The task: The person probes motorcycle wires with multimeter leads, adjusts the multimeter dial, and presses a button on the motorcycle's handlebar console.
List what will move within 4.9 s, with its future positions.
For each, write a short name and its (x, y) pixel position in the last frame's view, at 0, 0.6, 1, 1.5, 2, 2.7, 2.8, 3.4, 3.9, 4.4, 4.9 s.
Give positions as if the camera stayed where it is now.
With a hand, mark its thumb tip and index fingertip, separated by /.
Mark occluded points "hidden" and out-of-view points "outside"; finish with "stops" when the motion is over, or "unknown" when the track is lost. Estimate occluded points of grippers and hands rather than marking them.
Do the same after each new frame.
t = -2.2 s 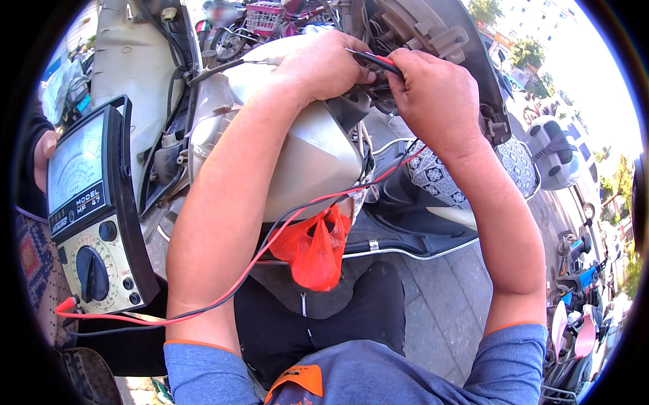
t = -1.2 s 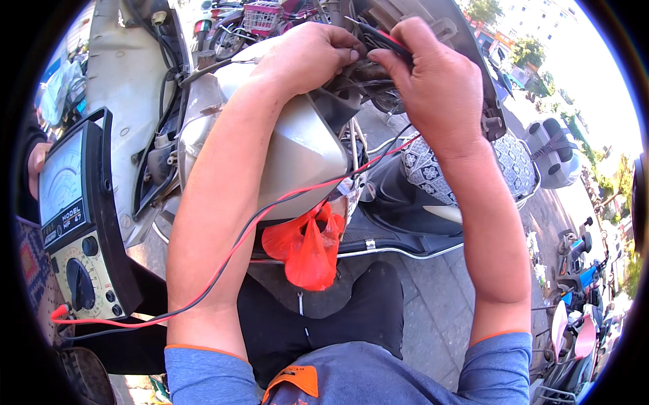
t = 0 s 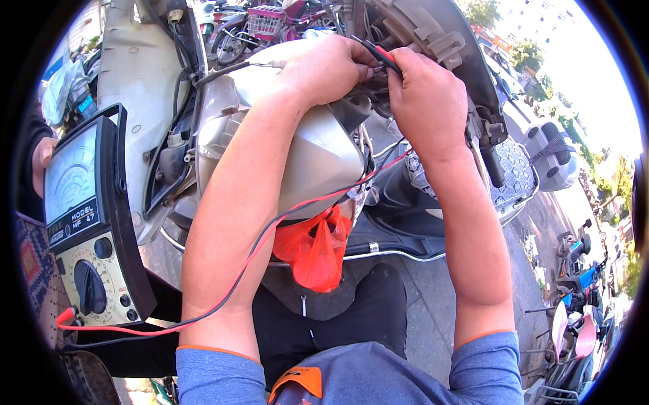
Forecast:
red and black multimeter probes: (385, 59) (377, 59) (377, 57) (374, 60) (464, 200) (439, 192) (435, 191) (407, 184) (359, 380) hidden hidden
left hand: (367, 73)/(368, 66) (364, 76)/(363, 69) (366, 76)/(362, 70) (366, 76)/(362, 70) (299, 102)/(306, 87) (284, 354)/(289, 347) (291, 355)/(294, 343) (339, 380)/(336, 380) outside/(303, 372) unknown
right hand: (393, 69)/(399, 69) (398, 75)/(398, 74) (395, 76)/(396, 73) (396, 76)/(394, 73) (460, 192)/(436, 205) (290, 295)/(285, 297) (265, 288)/(262, 291) (371, 184)/(365, 216) (275, 343)/outside (363, 97)/(349, 117) (378, 122)/(373, 126)

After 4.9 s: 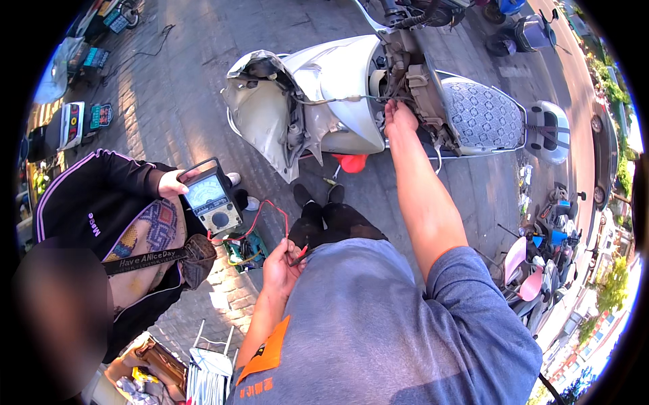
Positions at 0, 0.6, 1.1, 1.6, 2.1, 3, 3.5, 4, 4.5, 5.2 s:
red and black multimeter probes: (299, 255) (279, 258) (259, 244) (227, 205) (192, 186) hidden hidden hidden hidden hidden
left hand: (282, 238)/(289, 249) (262, 244)/(270, 252) (246, 220)/(253, 230) (199, 197)/(205, 204) (177, 183)/(180, 185) (182, 109)/(186, 118) (185, 79)/(185, 86) (200, 38)/(201, 37) (216, 17)/(216, 13) outside
right hand: (399, 99)/(396, 99) (399, 100)/(394, 100) (390, 119)/(384, 119) (320, 172)/(323, 165) (317, 196)/(320, 191) (248, 171)/(254, 175) (201, 120)/(207, 128) (211, 83)/(211, 91) (192, 77)/(187, 88) (227, 2)/(219, 3)

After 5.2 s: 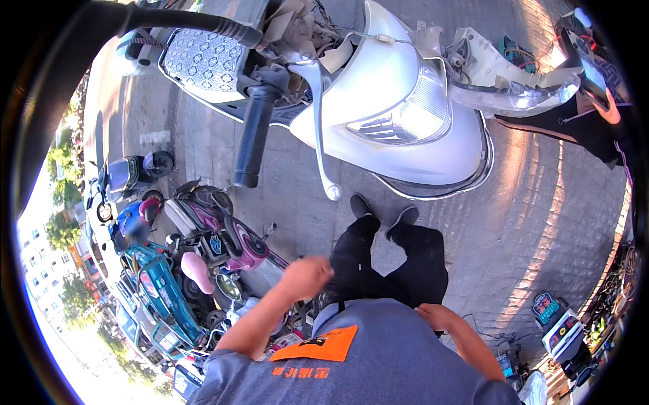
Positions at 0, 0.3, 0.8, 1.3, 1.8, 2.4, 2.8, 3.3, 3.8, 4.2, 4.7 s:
scooter handlebar with exposed console: (289, 35) (289, 35) (289, 35) (289, 35) (289, 35) (289, 35) (289, 35) (253, 56) (251, 25) (263, 29) (259, 28)
left hand: (331, 272)/(326, 269) (196, 148)/(179, 101) (237, 107)/(211, 63) (222, 111)/(206, 78) (223, 115)/(210, 81) (194, 113)/(187, 88) (194, 117)/(182, 86) (219, 116)/(211, 93) (220, 108)/(218, 79) (217, 112)/(209, 82) (217, 106)/(217, 86)
right hand: (414, 311)/(420, 316) (400, 223)/(407, 221) (407, 138)/(410, 138) (414, 138)/(415, 140) (353, 78)/(349, 71) (314, 27)/(305, 17) (307, 29)/(304, 28) (290, 94)/(270, 90) (287, 93)/(254, 87) (280, 97)/(252, 89) (280, 96)/(252, 86)

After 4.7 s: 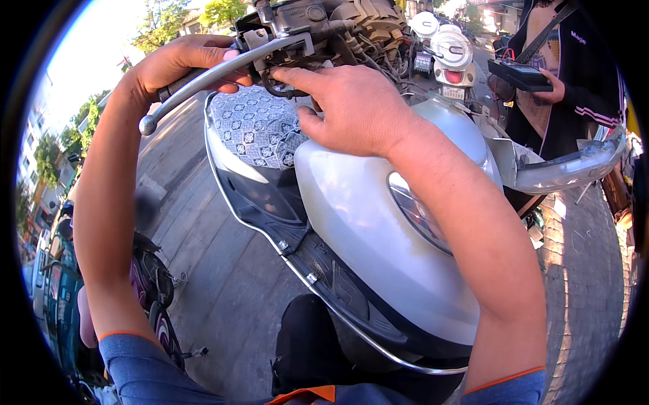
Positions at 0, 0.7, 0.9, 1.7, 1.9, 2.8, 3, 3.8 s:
scooter handlebar with exposed console: (330, 35) (337, 23) stops
left hand: (239, 50)/(249, 61) (287, 125)/(298, 136) (333, 125)/(351, 127) (346, 141)/(356, 123) (344, 141)/(357, 119) (358, 149)/(372, 131) (339, 138)/(342, 112) (259, 88)/(263, 52)
right hand: (309, 110)/(285, 79) (322, 101)/(290, 66) (325, 98)/(292, 66) (338, 90)/(312, 56) (341, 90)/(312, 58) (331, 97)/(299, 65) (331, 96)/(299, 66) (336, 95)/(314, 69)

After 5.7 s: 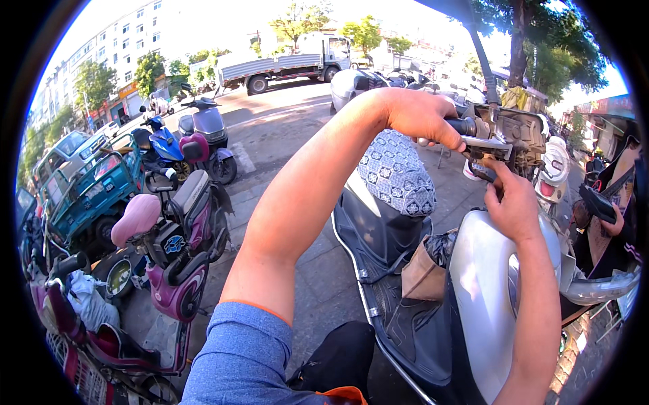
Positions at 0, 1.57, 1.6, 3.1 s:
right hand: (494, 189)/(487, 164) (489, 189)/(487, 165) (489, 189)/(487, 165) (468, 198)/(470, 187)

